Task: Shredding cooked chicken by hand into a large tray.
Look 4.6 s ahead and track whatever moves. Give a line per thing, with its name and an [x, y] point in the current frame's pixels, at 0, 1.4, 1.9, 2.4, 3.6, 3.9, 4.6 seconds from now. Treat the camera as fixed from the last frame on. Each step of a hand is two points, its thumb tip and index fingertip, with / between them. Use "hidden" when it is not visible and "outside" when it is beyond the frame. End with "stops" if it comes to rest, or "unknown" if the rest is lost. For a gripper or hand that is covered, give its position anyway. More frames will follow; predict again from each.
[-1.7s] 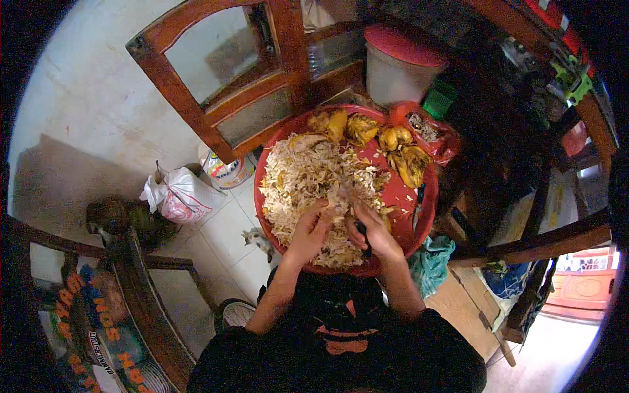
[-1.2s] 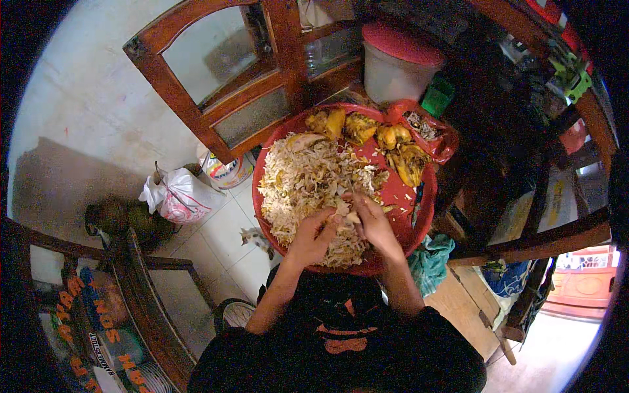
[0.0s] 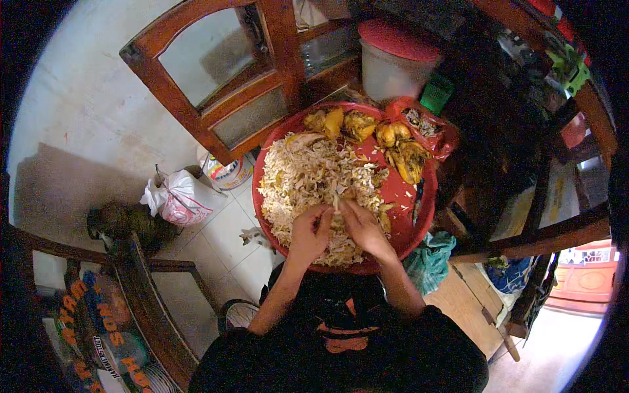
small black-handled knife: [339, 204] [335, 199] hidden hidden [335, 199] [326, 204] hidden

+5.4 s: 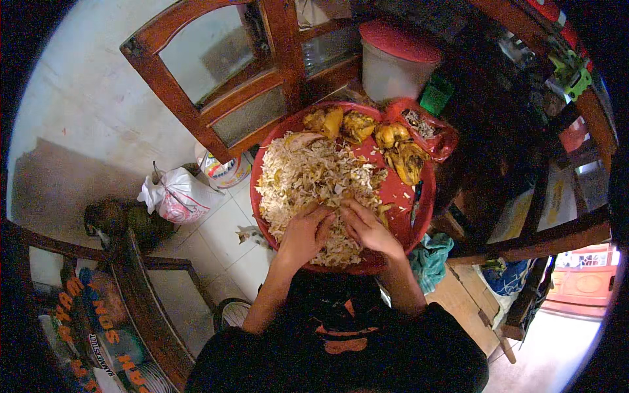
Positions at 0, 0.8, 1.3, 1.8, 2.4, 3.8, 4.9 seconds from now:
small black-handled knife: hidden hidden hidden [317, 204] [312, 211] [362, 205] hidden
cooked chicken piece with bone: [333, 206] [323, 211] [313, 205] [316, 214] [315, 217] [327, 199] hidden
left hand: [330, 219]/[329, 213] [321, 215]/[319, 212] [312, 212]/[312, 228] [313, 219]/[318, 225] [319, 219]/[318, 233] [322, 207]/[323, 194] [408, 122]/[403, 110]
right hand: [348, 216]/[341, 206] [323, 219]/[324, 208] [324, 218]/[322, 197] [323, 218]/[320, 207] [321, 224]/[317, 212] [362, 211]/[341, 210] [496, 145]/[490, 135]

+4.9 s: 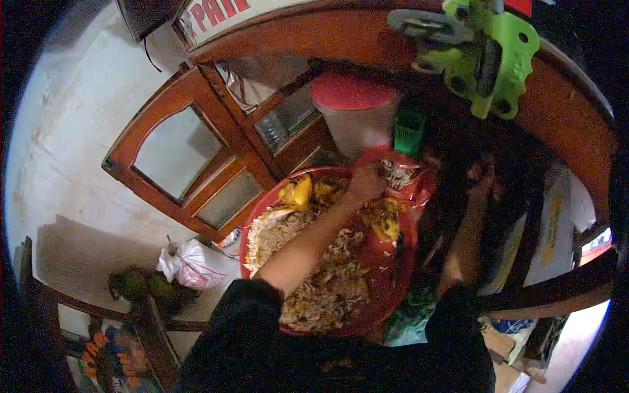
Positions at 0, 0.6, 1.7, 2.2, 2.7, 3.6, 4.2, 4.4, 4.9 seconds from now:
small black-handled knife: hidden hidden hidden hidden hidden [357, 243] [308, 271] [325, 271] [360, 268]
cooked chicken piece with yellow skin: hidden hidden hidden hidden hidden [311, 265] [312, 270] [319, 268] [294, 267]
pile of shredded chicken: [314, 275] [314, 275] [314, 275] [302, 267] [306, 266] [291, 266] stops
left hand: [376, 180]/[371, 169] [383, 180]/[383, 168] [352, 227]/[345, 215] [369, 279]/[372, 259] [366, 302]/[376, 287] [314, 266]/[316, 257] [304, 267]/[313, 265] [317, 275]/[319, 269] [294, 275]/[298, 261]
right hand: [483, 169]/[474, 160] [484, 162]/[476, 153] [489, 165]/[482, 159] [482, 158]/[471, 151] [485, 158]/[475, 151] [359, 240]/[359, 252] [307, 280]/[310, 256] [324, 263]/[325, 264] [357, 276]/[373, 260]

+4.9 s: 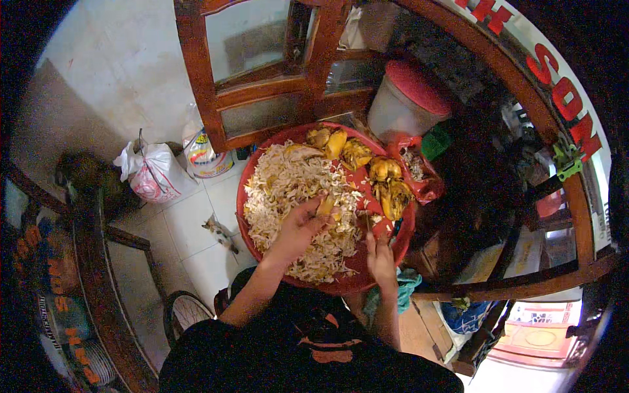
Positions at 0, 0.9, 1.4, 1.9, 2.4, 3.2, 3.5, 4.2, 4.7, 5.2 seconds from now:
small black-handled knife: [370, 231] hidden hidden [349, 215] [340, 218] [337, 224] [331, 229] [342, 224] [341, 220] [348, 225]
cooked chicken piece with yellow skin: [325, 206] [326, 217] [334, 221] [331, 218] [327, 213] [329, 219] [327, 219] [331, 218] [325, 211] [354, 215]
left hand: [325, 215]/[330, 202] [326, 216]/[320, 220] [325, 227]/[324, 221] [326, 225]/[322, 219] [322, 213]/[320, 209] [323, 218]/[326, 217] [327, 225]/[329, 222] [326, 224]/[331, 218] [322, 219]/[324, 211] [328, 224]/[328, 232]
right hand: [368, 236]/[379, 228] [345, 221]/[344, 215] [344, 232]/[347, 215] [348, 226]/[347, 212] [344, 224]/[339, 229] [339, 232]/[334, 220] [341, 231]/[333, 217] [344, 224]/[337, 214] [342, 224]/[337, 220] [350, 223]/[343, 216]

